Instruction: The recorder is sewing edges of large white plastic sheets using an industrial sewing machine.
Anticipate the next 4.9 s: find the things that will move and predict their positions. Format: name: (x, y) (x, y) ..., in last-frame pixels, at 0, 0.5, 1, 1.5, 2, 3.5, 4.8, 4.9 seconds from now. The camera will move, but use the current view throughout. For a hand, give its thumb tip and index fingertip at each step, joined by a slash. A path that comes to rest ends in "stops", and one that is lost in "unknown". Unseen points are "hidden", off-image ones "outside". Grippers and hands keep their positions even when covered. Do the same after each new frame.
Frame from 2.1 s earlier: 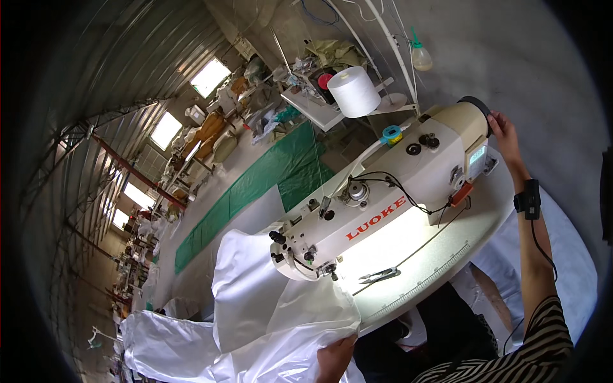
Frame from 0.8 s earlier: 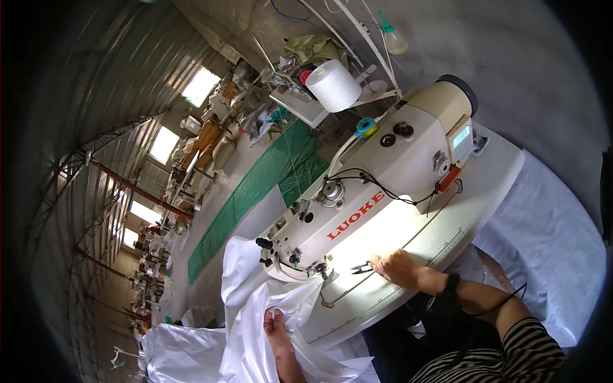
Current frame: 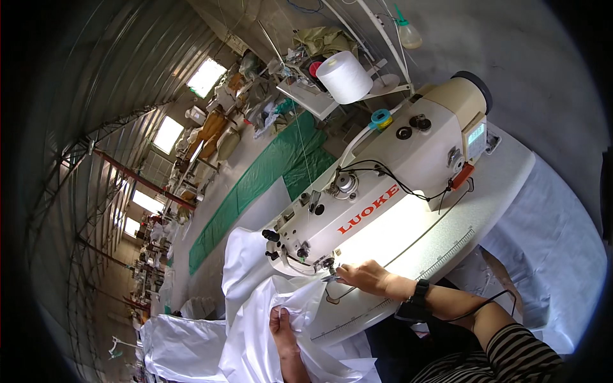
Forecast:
large white plastic sheet: (265, 316) (265, 315) (266, 317) (269, 317) (268, 315) (269, 318) (275, 319) (279, 314)
metal thread snips: (335, 278) (338, 279) (341, 280) (343, 280) (337, 277) (361, 282) stops
left hand: (283, 310)/(286, 304) (288, 313)/(291, 308) (299, 316)/(303, 312) (307, 314)/(309, 309) (296, 310)/(300, 306) (305, 311)/(312, 308) (310, 301)/(303, 301) (296, 285)/(293, 293)
right hand: (338, 281)/(344, 272) (342, 284)/(348, 274) (345, 285)/(352, 275) (348, 283)/(354, 274) (342, 281)/(347, 273) (331, 301)/(332, 295) (345, 323)/(355, 323) (373, 325)/(380, 330)

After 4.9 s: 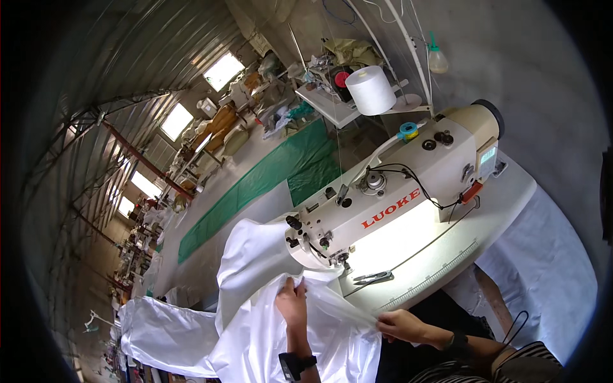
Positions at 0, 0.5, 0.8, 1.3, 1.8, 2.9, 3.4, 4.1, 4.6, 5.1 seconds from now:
left hand: (300, 281)/(295, 289) (341, 346)/(335, 331) (353, 365)/(348, 354) (300, 361)/(300, 354) (369, 324)/(369, 317) (351, 319)/(353, 311) (344, 299)/(346, 291) (343, 293)/(344, 281) (323, 328)/(325, 317) (280, 319)/(279, 318)
right hand: (374, 328)/(379, 333) outside/(375, 382) outside (342, 359)/(334, 345) (386, 306)/(384, 300) (364, 310)/(361, 300) (359, 291)/(356, 281) (357, 282)/(354, 274) (360, 286)/(355, 276) (361, 312)/(362, 309)

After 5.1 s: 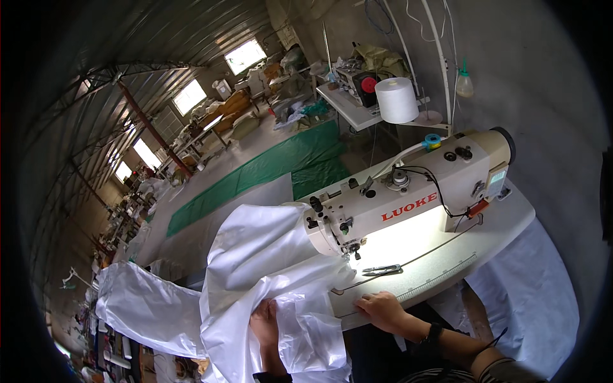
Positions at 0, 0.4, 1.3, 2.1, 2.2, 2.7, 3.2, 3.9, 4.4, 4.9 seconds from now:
large white plastic sheet: (268, 292) (269, 289) (278, 297) (275, 310) (274, 311) (283, 311) (284, 314) (285, 332) (287, 325) (286, 324)
metal thread snips: (382, 270) (382, 270) (382, 270) (382, 270) (382, 270) (382, 270) (397, 266) (415, 247) stops
left hand: (274, 304)/(272, 304) (274, 303)/(272, 300) (305, 350)/(300, 340) (301, 333)/(304, 318) (300, 331)/(301, 318) (293, 378)/(294, 374) (327, 361)/(331, 353) (247, 367)/(248, 364) (253, 370)/(250, 368) (282, 358)/(279, 354)
right hand: (357, 308)/(358, 305) (353, 314)/(356, 311) outside/(357, 381) (379, 347)/(373, 354) (378, 348)/(371, 354) (377, 380)/(372, 382) (394, 289)/(394, 273) (400, 349)/(403, 344) (368, 370)/(360, 373) (400, 347)/(397, 348)

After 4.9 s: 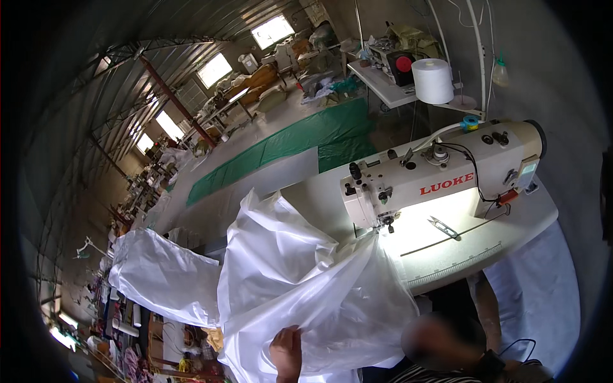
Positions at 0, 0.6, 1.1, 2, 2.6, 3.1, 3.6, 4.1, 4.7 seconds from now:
large white plastic sheet: (306, 297) (309, 296) (315, 292) (313, 286) stops
left hand: (299, 332)/(296, 328) (324, 355)/(323, 345) (283, 340)/(265, 325) (384, 278)/(381, 259) (384, 269)/(382, 252) (386, 266)/(385, 250) (385, 265)/(382, 248) (381, 264)/(380, 246) (380, 264)/(382, 247)
right hand: (419, 331)/(415, 332) (349, 351)/(343, 350) (395, 343)/(386, 347) (399, 324)/(396, 324) (420, 306)/(423, 304) (387, 237)/(389, 233) (393, 248)/(395, 244) (391, 256)/(394, 252) (387, 251)/(392, 251)

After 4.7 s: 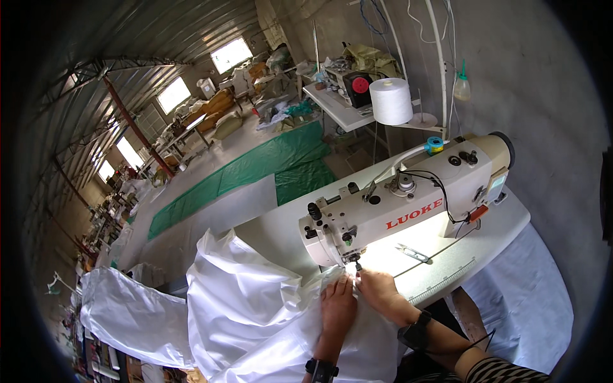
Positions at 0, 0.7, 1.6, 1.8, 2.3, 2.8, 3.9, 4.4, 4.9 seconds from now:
large white plastic sheet: (285, 321) (286, 320) (282, 322) (274, 318) (285, 334) (267, 334) (278, 328) (274, 333) (279, 347)
left hand: (350, 296)/(350, 279) (351, 294)/(349, 277) (347, 295)/(347, 280) (338, 286)/(342, 273) outside outside outside outside outside
right hand: (356, 282)/(361, 280) (356, 285)/(357, 281) (360, 299)/(357, 288) (351, 295)/(347, 279) (407, 344)/(412, 342) (389, 345)/(388, 341) unknown

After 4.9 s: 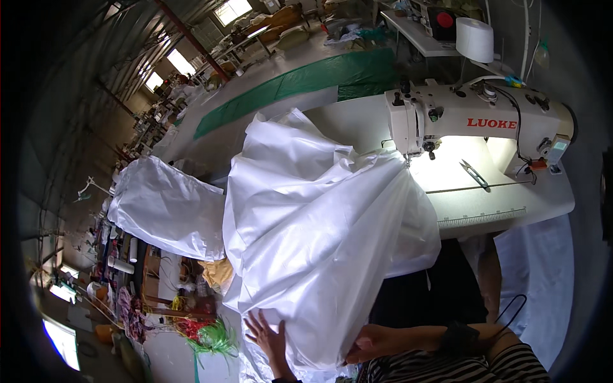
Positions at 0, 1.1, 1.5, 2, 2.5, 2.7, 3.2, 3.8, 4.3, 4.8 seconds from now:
large white plastic sheet: (316, 239) (324, 225) (335, 233) (336, 230) (331, 232) (336, 233) (334, 239) (338, 222) (312, 213) (305, 234)
left hand: (281, 326)/(259, 313) (319, 310)/(314, 301) (383, 337)/(377, 333) (358, 327)/(360, 327) (382, 330)/(387, 326) (384, 329)/(388, 326) (395, 338)/(395, 336) (410, 330)/(412, 328) (412, 267)/(416, 260) (430, 252)/(430, 242)
right hand: (347, 357)/(331, 352) (372, 334)/(367, 330) (400, 368)/(399, 361) (417, 280)/(422, 265) (389, 334)/(380, 327) (404, 352)/(397, 347) (403, 364)/(399, 357) (417, 246)/(420, 227) (411, 221)/(413, 202) (425, 211)/(421, 192)

